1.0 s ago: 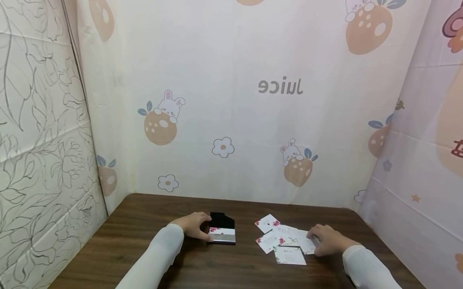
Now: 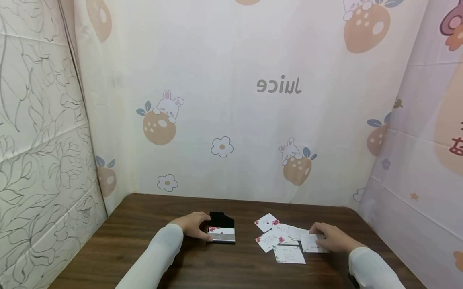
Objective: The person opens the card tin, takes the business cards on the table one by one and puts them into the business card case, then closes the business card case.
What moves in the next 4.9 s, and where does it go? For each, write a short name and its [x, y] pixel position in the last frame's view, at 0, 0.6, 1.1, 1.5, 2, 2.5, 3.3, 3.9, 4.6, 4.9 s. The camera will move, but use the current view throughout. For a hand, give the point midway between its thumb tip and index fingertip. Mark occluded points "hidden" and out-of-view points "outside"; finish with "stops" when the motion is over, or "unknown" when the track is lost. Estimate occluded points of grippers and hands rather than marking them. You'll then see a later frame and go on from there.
white business card with green leaf print: [314, 243] [314, 243] [306, 234] [290, 229] [259, 220] [242, 218] [223, 221] [221, 225] [221, 229] [220, 230]
right hand: [322, 240] [323, 237] [315, 229] [300, 223] [271, 215] [252, 212] [233, 215] [231, 219] [231, 227] [230, 230]

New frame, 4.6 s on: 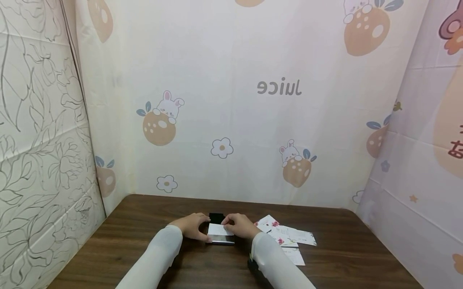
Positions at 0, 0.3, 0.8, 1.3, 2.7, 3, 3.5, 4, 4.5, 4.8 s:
right hand: [230, 229] [230, 231] [230, 234] [230, 234] [292, 224] [302, 227] [307, 234] [306, 236] stops

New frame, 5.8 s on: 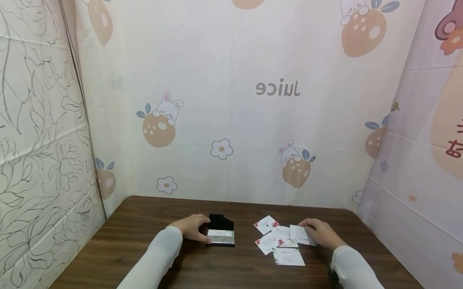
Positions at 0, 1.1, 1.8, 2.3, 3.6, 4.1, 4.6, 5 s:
white business card with green leaf print: [302, 235] [285, 226] [250, 221] [228, 224] [220, 228] [220, 231] stops
right hand: [311, 229] [295, 219] [258, 214] [236, 217] [227, 225] [228, 231] [228, 234] [231, 234]

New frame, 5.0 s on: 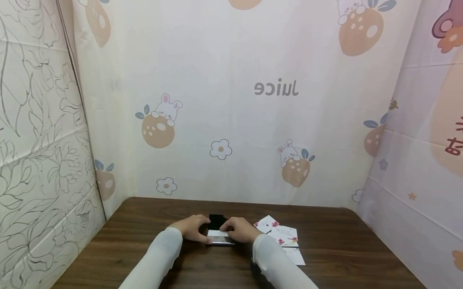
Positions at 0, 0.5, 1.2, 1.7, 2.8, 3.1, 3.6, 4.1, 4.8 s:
right hand: [231, 235] [240, 231] [275, 227] [284, 236] [297, 256] [297, 256] [296, 254] [296, 252] [295, 247]

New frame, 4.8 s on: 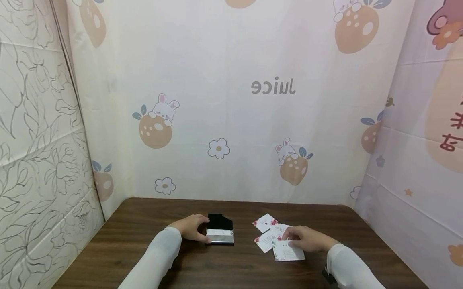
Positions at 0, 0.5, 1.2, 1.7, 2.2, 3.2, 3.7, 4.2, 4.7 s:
white business card with green leafy border: [288, 250] [278, 243] [249, 227] [231, 224] [222, 225] [219, 230] stops
right hand: [294, 245] [283, 238] [255, 222] [238, 219] [229, 220] [227, 228] [227, 232] stops

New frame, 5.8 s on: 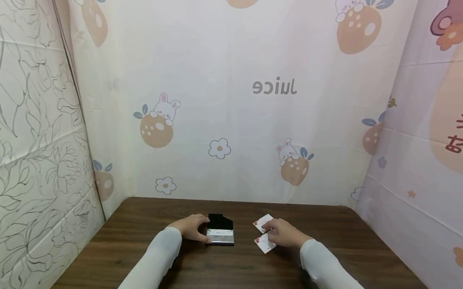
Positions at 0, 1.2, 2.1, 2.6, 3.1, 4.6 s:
white business card with red flowers: [267, 242] [263, 235] [270, 239] [274, 238] [276, 238] [227, 223]
right hand: [273, 235] [275, 241] [278, 240] [278, 235] [281, 231] [233, 218]

